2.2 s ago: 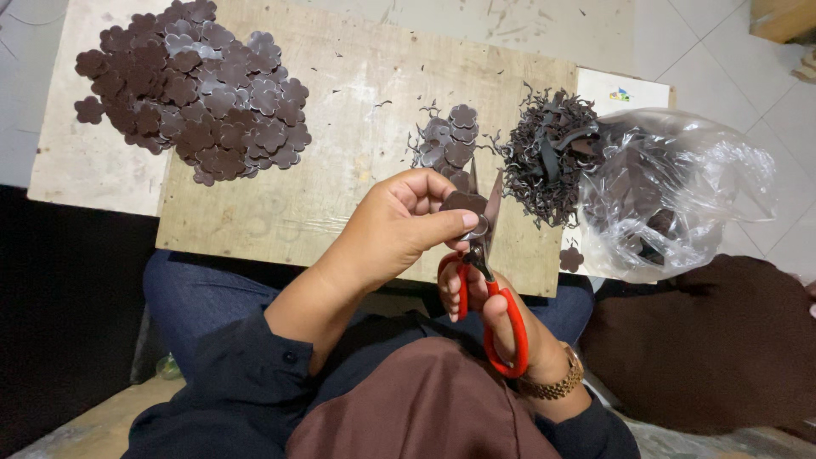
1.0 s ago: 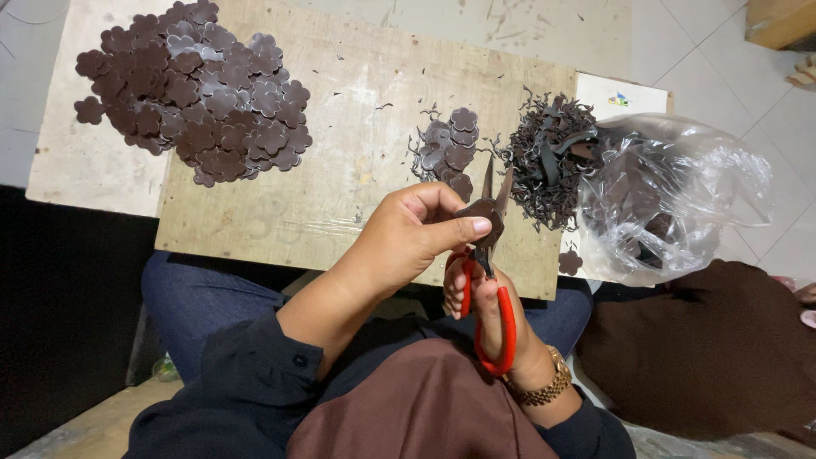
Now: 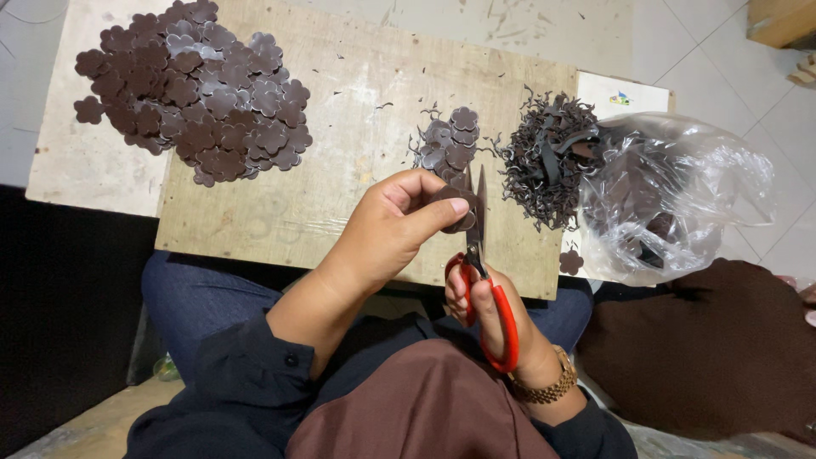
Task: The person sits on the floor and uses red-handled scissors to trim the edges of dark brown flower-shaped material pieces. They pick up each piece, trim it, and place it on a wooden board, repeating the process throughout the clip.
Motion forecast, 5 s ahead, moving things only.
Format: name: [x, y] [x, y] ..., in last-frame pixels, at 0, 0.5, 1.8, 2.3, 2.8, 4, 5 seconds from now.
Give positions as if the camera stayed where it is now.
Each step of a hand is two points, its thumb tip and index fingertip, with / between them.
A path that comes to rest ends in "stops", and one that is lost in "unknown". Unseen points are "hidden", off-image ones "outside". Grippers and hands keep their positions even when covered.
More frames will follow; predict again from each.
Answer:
dark brown flower-shaped piece: [454, 209] [444, 205] [442, 198] stops
left hand: [458, 204]/[457, 207] [451, 198]/[449, 202] [452, 202]/[450, 202] [447, 199]/[445, 189] [446, 210]/[437, 180] stops

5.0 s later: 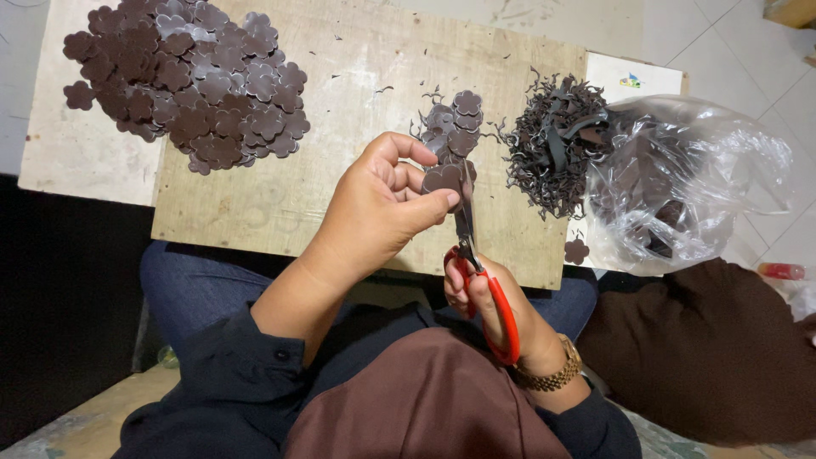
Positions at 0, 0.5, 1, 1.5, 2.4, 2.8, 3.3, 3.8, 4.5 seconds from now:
dark brown flower-shaped piece: [444, 185] [446, 184] [450, 188] [457, 205] [470, 212] [472, 210] [473, 208] [462, 206] [442, 196]
left hand: [451, 196]/[434, 163] [451, 194]/[432, 158] [454, 198]/[445, 177] [462, 211]/[456, 201] [471, 213]/[468, 212] [471, 210]/[468, 212] [472, 208]/[465, 208] [461, 206]/[454, 205] [449, 192]/[446, 193]
right hand: [479, 280]/[457, 292] [480, 287]/[450, 287] [488, 286]/[453, 289] [493, 298]/[441, 283] [509, 296]/[446, 279] [514, 295]/[447, 278] [499, 276]/[458, 281] [491, 279]/[460, 287] [485, 280]/[457, 293]

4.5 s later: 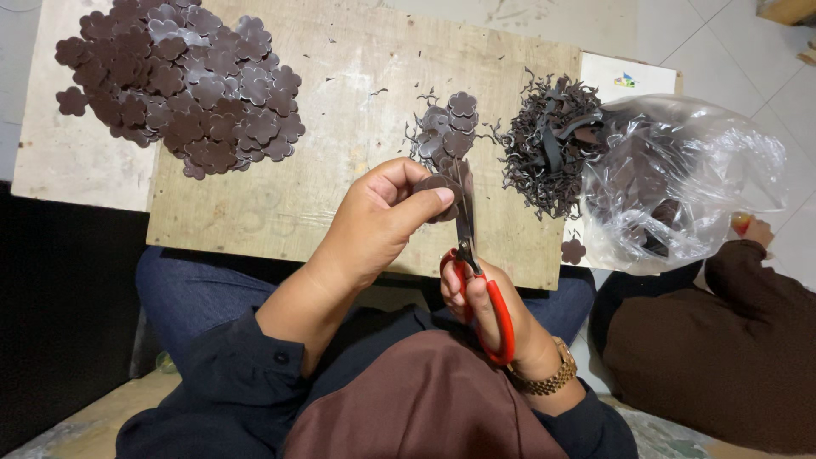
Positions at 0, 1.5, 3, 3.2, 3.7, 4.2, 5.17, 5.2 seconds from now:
right hand: [481, 282]/[454, 295] [469, 284]/[454, 298] [470, 276]/[438, 279] [473, 277]/[442, 282] [473, 284]/[436, 278] [468, 277]/[445, 286] stops

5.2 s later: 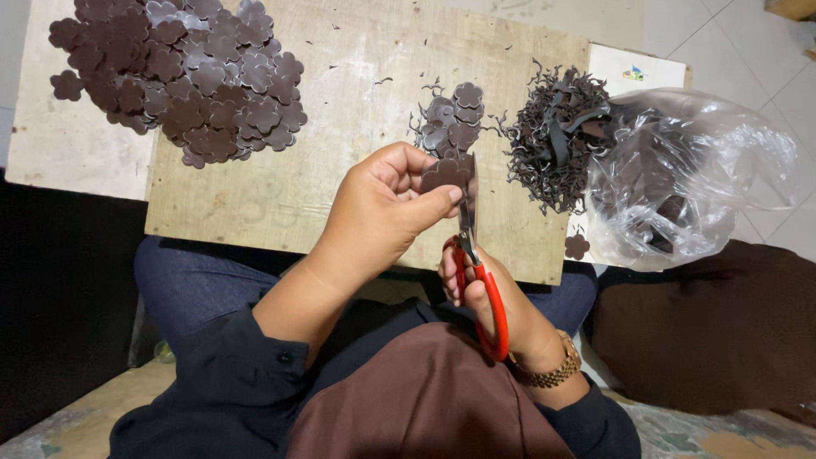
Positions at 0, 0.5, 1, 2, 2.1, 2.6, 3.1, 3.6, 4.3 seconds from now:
dark brown flower-shaped piece: [446, 182] [447, 177] [435, 186] [435, 188] [435, 186] [433, 190] [434, 191] [442, 202] [451, 209]
left hand: [453, 189]/[447, 175] [452, 189]/[442, 173] [444, 196]/[437, 182] [434, 198]/[422, 178] [432, 196]/[418, 177] [435, 205]/[419, 174] [435, 204]/[417, 180] [447, 213]/[439, 204] [450, 218]/[448, 215]
right hand: [479, 289]/[447, 279] [494, 293]/[438, 283] [482, 299]/[439, 281] [476, 287]/[449, 298] [475, 288]/[449, 299] [478, 303]/[439, 289] [475, 291]/[445, 292] [480, 307]/[436, 290] [499, 307]/[434, 291]

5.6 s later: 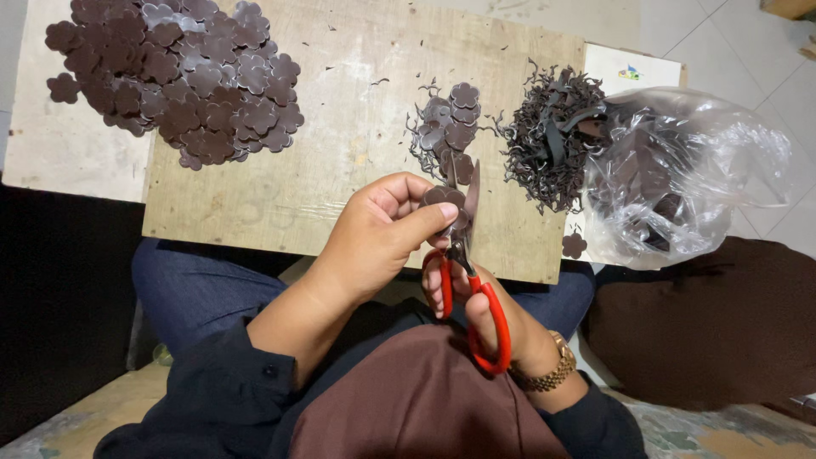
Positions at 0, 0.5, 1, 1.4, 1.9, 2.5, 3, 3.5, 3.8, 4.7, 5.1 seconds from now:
red-handled scissors: [459, 256] [477, 259] [469, 250] [474, 248] [470, 252] [467, 257] [465, 254] [456, 258] stops
dark brown flower-shaped piece: [444, 207] [450, 212] [453, 208] [461, 206] [450, 208] [441, 209] [433, 194] stops
left hand: [447, 210]/[447, 209] [453, 214]/[454, 212] [454, 205]/[454, 204] [460, 205]/[459, 206] [453, 209]/[451, 206] [444, 205]/[447, 202] [439, 203]/[441, 194] [443, 200]/[444, 204] [447, 197]/[446, 204] [446, 190]/[448, 196] [439, 194]/[440, 200]
right hand: [480, 302]/[427, 287] [508, 308]/[454, 300] [486, 291]/[446, 282] [480, 275]/[453, 284] [479, 281]/[455, 293] [474, 284]/[457, 297] [466, 283]/[452, 293] [462, 297]/[428, 282] [468, 286]/[428, 281] [470, 276]/[441, 287] [469, 278]/[447, 297]

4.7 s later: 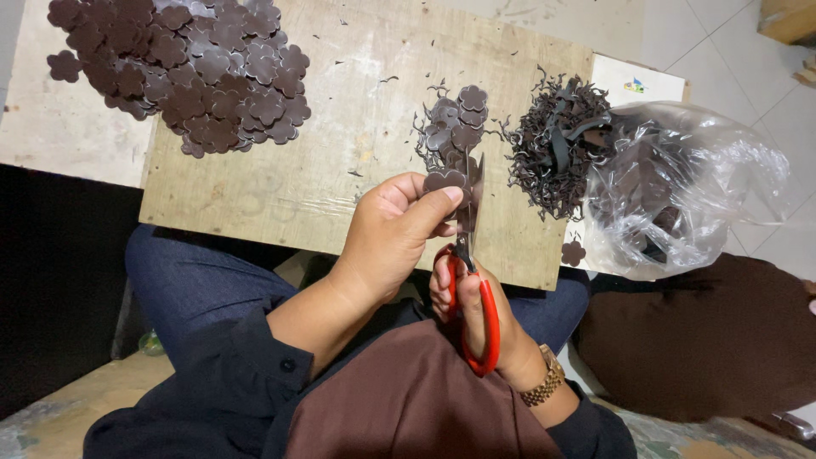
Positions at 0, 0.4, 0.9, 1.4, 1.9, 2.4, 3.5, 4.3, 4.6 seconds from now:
left hand: [453, 192]/[454, 198] [446, 195]/[445, 201] [451, 200]/[456, 204] [445, 210]/[445, 219] stops
right hand: [473, 279]/[442, 288] [472, 280]/[448, 298] [475, 281]/[442, 295] [483, 300]/[437, 296] [481, 304]/[436, 292] [481, 292]/[449, 299] [491, 303]/[442, 302] [488, 311]/[440, 299] [490, 312]/[438, 299]

